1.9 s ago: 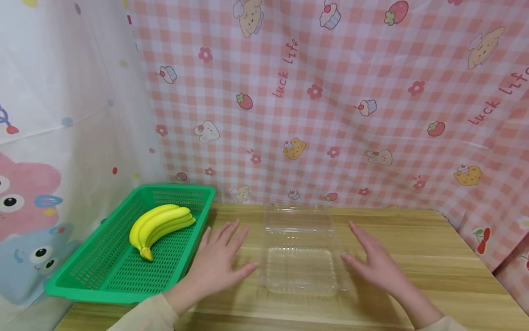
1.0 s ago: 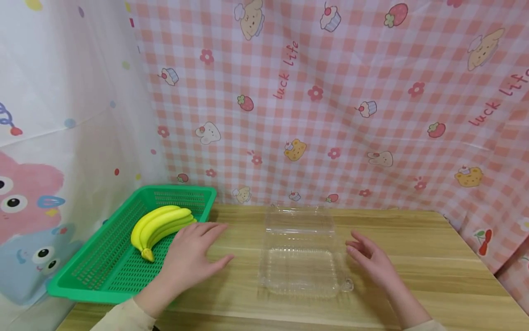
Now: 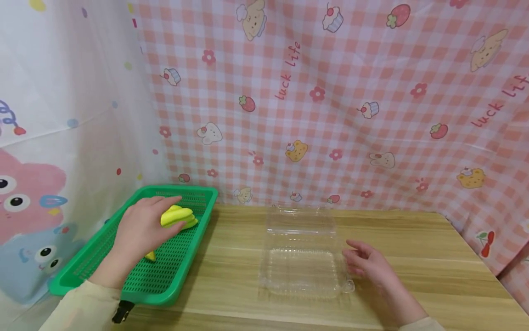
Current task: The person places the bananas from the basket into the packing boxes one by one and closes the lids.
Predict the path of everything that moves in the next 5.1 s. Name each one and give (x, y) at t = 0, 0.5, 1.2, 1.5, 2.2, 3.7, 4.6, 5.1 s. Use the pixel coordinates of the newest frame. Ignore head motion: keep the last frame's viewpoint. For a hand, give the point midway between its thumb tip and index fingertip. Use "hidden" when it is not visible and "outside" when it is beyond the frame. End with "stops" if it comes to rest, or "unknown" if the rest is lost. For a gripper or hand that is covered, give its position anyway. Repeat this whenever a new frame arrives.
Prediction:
left hand: (185, 209) (177, 195) (179, 190) (180, 190) (182, 199) (184, 217) (183, 215) (182, 212)

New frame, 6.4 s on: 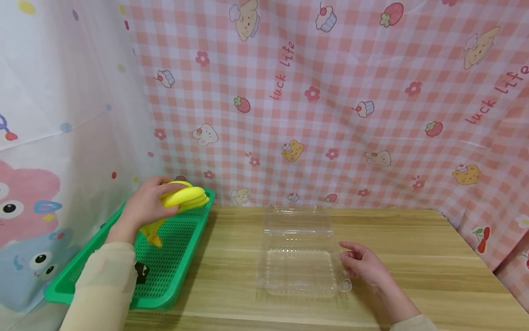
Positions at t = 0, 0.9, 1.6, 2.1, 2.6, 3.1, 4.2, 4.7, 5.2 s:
bunch of yellow bananas: (176, 201) (214, 194) (260, 207) (291, 226) (303, 244) (306, 254) (306, 261) stops
left hand: (184, 196) (221, 194) (266, 208) (295, 225) (308, 243) (311, 253) (311, 260) (311, 256) (307, 253)

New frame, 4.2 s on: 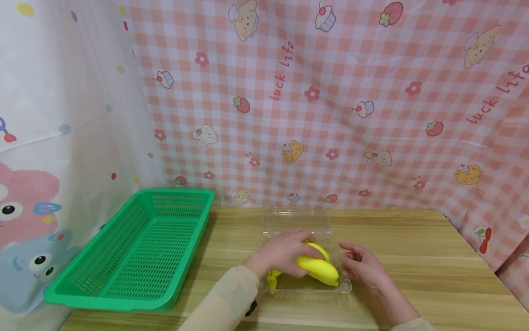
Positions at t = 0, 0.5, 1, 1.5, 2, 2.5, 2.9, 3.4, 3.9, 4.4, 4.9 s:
left hand: (311, 261) (311, 257) (307, 254) (293, 239) (274, 226) (258, 216) (253, 213) (257, 216) (257, 214) (258, 211) (259, 204)
right hand: (335, 248) (335, 247) (336, 246) (339, 239) (338, 229) (336, 222) (336, 221) (334, 218) (330, 216) (329, 212) (330, 205)

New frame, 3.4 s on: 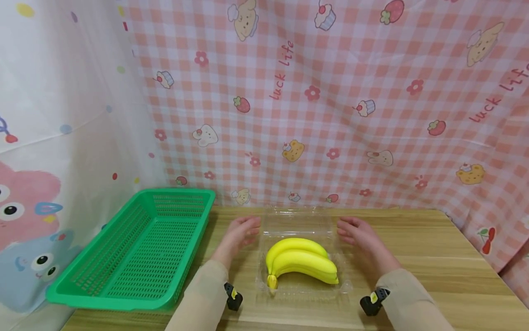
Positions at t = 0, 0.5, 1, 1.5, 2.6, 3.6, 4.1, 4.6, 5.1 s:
left hand: (257, 216) (258, 214) (259, 211) (260, 204) (260, 206) (258, 220) (257, 229) (257, 238) (257, 246)
right hand: (335, 218) (331, 216) (330, 212) (331, 205) (332, 207) (336, 221) (338, 230) (337, 240) (339, 247)

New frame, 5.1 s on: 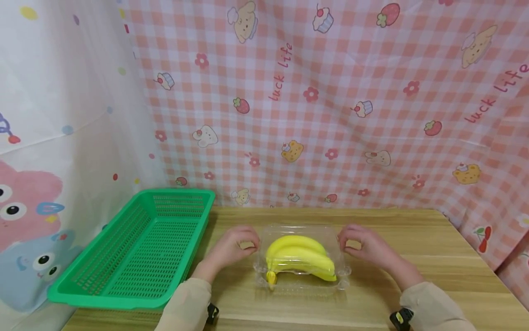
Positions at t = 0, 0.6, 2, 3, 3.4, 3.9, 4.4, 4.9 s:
left hand: (257, 245) (257, 248) (257, 252) (256, 257) (257, 259) (259, 263) stops
right hand: (338, 246) (337, 248) (337, 250) (341, 256) (341, 260) (339, 262) (338, 264) (337, 266)

